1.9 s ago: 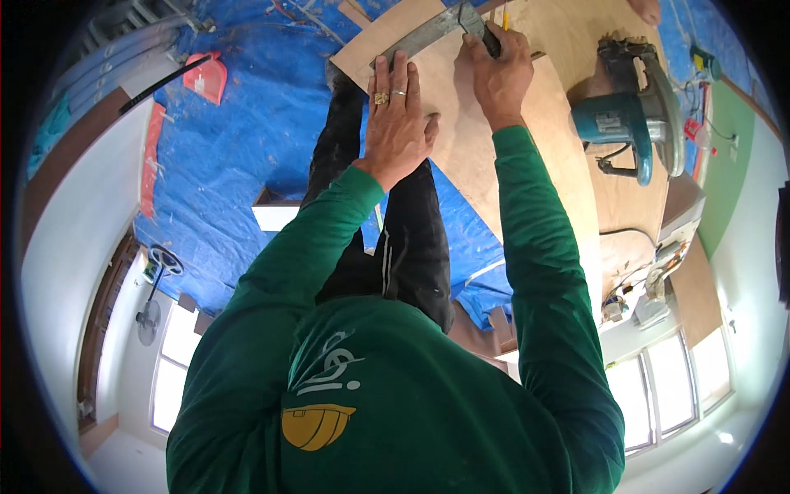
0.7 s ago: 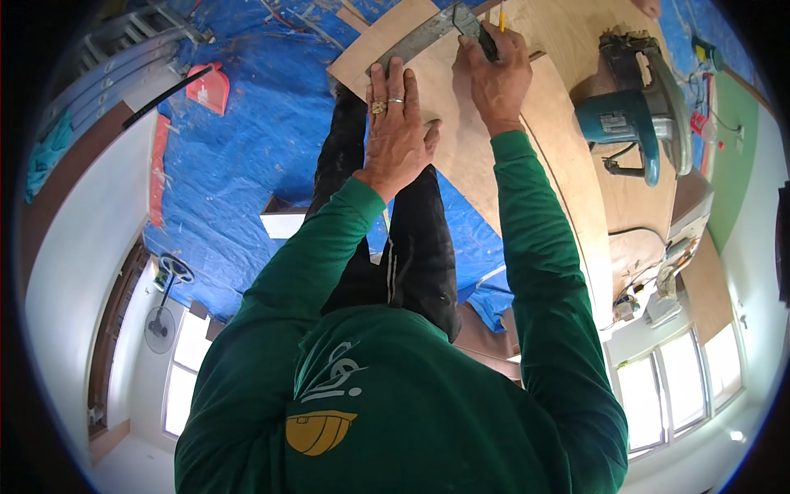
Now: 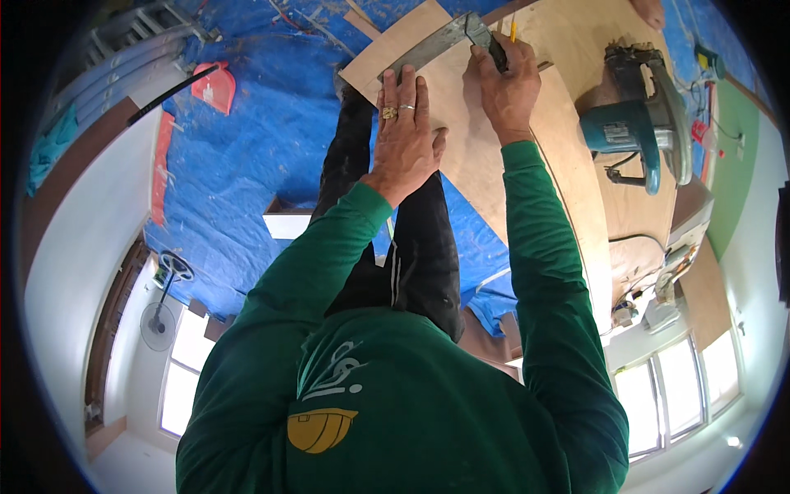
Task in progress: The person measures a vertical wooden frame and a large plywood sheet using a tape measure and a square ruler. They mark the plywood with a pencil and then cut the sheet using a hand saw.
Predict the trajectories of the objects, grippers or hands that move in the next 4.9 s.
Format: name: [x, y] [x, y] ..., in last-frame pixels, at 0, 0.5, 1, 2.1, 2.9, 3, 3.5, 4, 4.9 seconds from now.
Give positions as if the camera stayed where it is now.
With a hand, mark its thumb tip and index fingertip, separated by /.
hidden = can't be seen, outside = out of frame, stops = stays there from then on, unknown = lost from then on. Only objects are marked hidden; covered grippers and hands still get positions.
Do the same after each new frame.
metal try square: [444, 40] [446, 38] [444, 38] [444, 38] [446, 38] [449, 37] [453, 30] [471, 27] [455, 33]
yellow pencil: [513, 30] [513, 30] [513, 31] [512, 31] [511, 32] [514, 33] [531, 36] [452, 29] [515, 33]
right hand: [479, 50]/[495, 37] [478, 52]/[496, 38] [478, 51]/[495, 38] [475, 48]/[495, 37] [477, 50]/[494, 38] [478, 51]/[495, 38] [497, 45]/[515, 25] [430, 62]/[445, 27] [482, 51]/[491, 28]

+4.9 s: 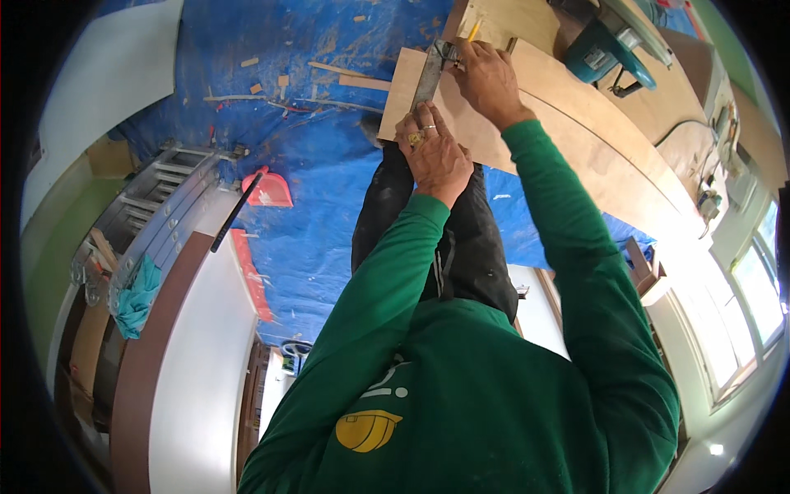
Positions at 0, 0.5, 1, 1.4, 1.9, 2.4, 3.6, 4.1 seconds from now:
metal try square: [434, 64] [488, 128] [628, 157] [627, 89] [643, 103] stops
yellow pencil: [473, 33] [535, 111] [610, 108] [640, 109] hidden hidden [656, 255] hidden
left hand: [459, 145]/[426, 105] [340, 171]/[326, 164] [340, 240]/[341, 237] [367, 270]/[362, 266] [413, 164]/[408, 172] [447, 162]/[440, 162] [578, 201]/[572, 205] [550, 283]/[543, 282]
right hand: [461, 62]/[455, 41] [508, 139]/[519, 110] [619, 170]/[623, 173] [624, 103]/[636, 102] [566, 240]/[561, 237] [511, 285]/[506, 287] [657, 262]/[655, 260] [703, 212]/[702, 210]

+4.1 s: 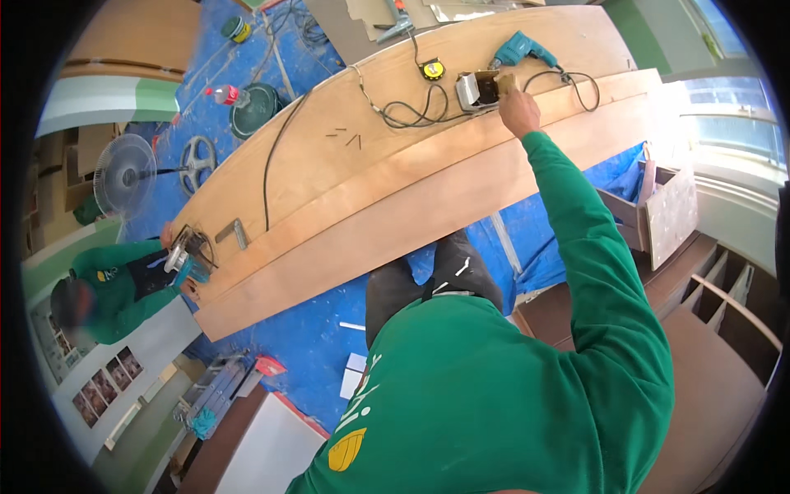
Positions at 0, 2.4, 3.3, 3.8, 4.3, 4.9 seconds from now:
hand saw with orange and black handle: hidden outside [296, 393] [281, 403] [252, 390] [247, 358]
left hand: [386, 364]/[383, 365] [414, 139]/[386, 142] [322, 382]/[320, 365] [268, 413]/[267, 398] [240, 397]/[238, 389] [269, 399]/[266, 395]
right hand: [504, 97]/[508, 97] outside [266, 405]/[257, 403] [278, 387]/[292, 385] [254, 376]/[262, 377] [263, 368]/[268, 366]

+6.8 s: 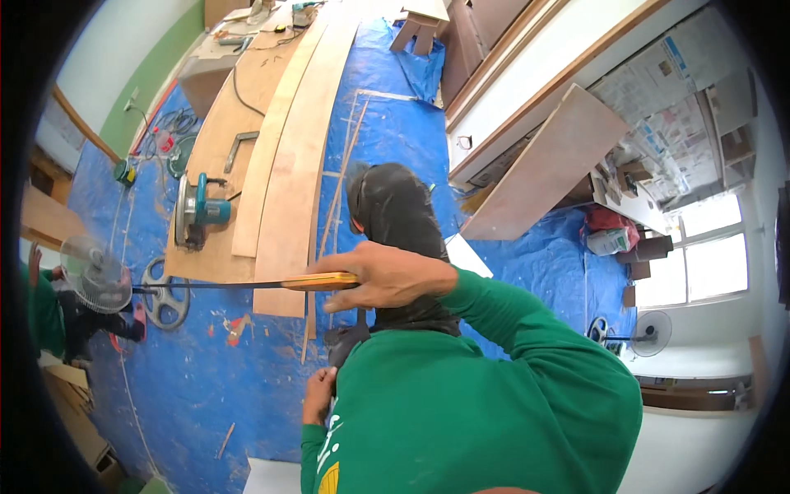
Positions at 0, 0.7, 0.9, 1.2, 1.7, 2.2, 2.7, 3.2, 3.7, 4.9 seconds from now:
hand saw with orange and black handle: [265, 284] [256, 293] [266, 299] [267, 291] [272, 294] [265, 292] [269, 294] [269, 296] [285, 297] [257, 295]
left hand: [333, 366]/[335, 376] [307, 348]/[313, 345] [267, 316]/[264, 318] [256, 295]/[268, 295] [259, 294]/[272, 297] [262, 293]/[275, 297] [263, 293]/[278, 300] [260, 294]/[274, 299] [260, 293]/[275, 297] [251, 296]/[261, 304]
right hand: [338, 303]/[320, 273] [276, 291]/[287, 291] [280, 295]/[290, 292] [280, 290]/[290, 289] [283, 294]/[293, 291] [278, 290]/[288, 289] [283, 290]/[291, 288] [282, 293]/[291, 292] [302, 295]/[312, 294] [269, 297]/[281, 292]

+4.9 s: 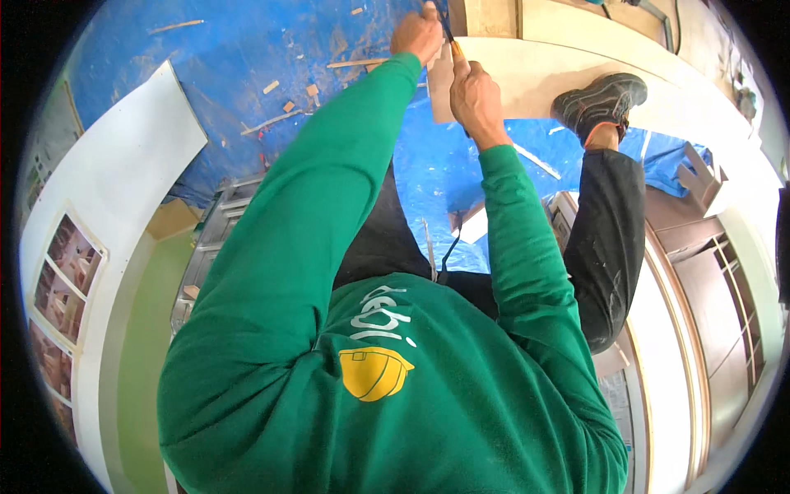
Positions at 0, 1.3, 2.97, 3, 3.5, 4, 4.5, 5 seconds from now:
hand saw with orange and black handle: [449, 36] [462, 64] [460, 44] [459, 35] [459, 57] [454, 42] [454, 33] [459, 58]
left hand: [434, 11]/[418, 23] [417, 6]/[407, 14] [422, 4]/[407, 10] [428, 4]/[412, 10] [419, 5]/[405, 10] stops
right hand: [456, 63]/[461, 73] [471, 115]/[474, 99] [465, 101]/[469, 93] [458, 75]/[463, 72] [462, 109]/[468, 98] [464, 70]/[471, 94] [462, 71]/[467, 69] [463, 98]/[471, 103]

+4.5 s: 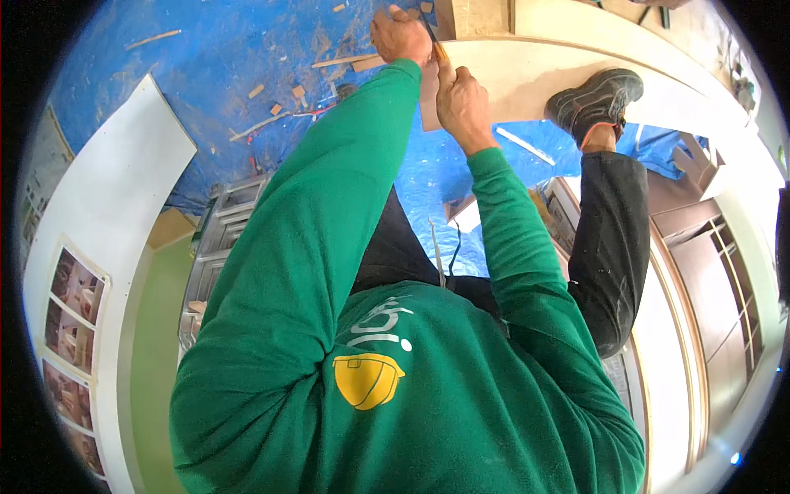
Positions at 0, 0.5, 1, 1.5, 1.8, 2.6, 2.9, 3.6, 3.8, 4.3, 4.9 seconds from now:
hand saw with orange and black handle: [433, 37] [440, 65] [439, 62] [435, 50] [460, 140] [435, 53] [456, 139] [437, 58] [448, 111] [443, 98] [455, 142]
left hand: [396, 11]/[385, 15] [391, 12]/[381, 17] [406, 29]/[392, 30] [412, 32]/[394, 22] [399, 35]/[384, 31] [403, 35]/[389, 29] [398, 34]/[384, 29] [405, 32]/[392, 28] [398, 30]/[384, 25] [401, 26]/[387, 24] [394, 37]/[381, 32]
right hand: [445, 77]/[450, 74] [448, 109]/[457, 112] [453, 105]/[456, 98] [450, 90]/[449, 81] [472, 199]/[471, 173] [443, 99]/[447, 88] [468, 194]/[469, 190] [443, 109]/[445, 104] [457, 163]/[459, 157] [450, 152]/[454, 142] [469, 192]/[473, 202]

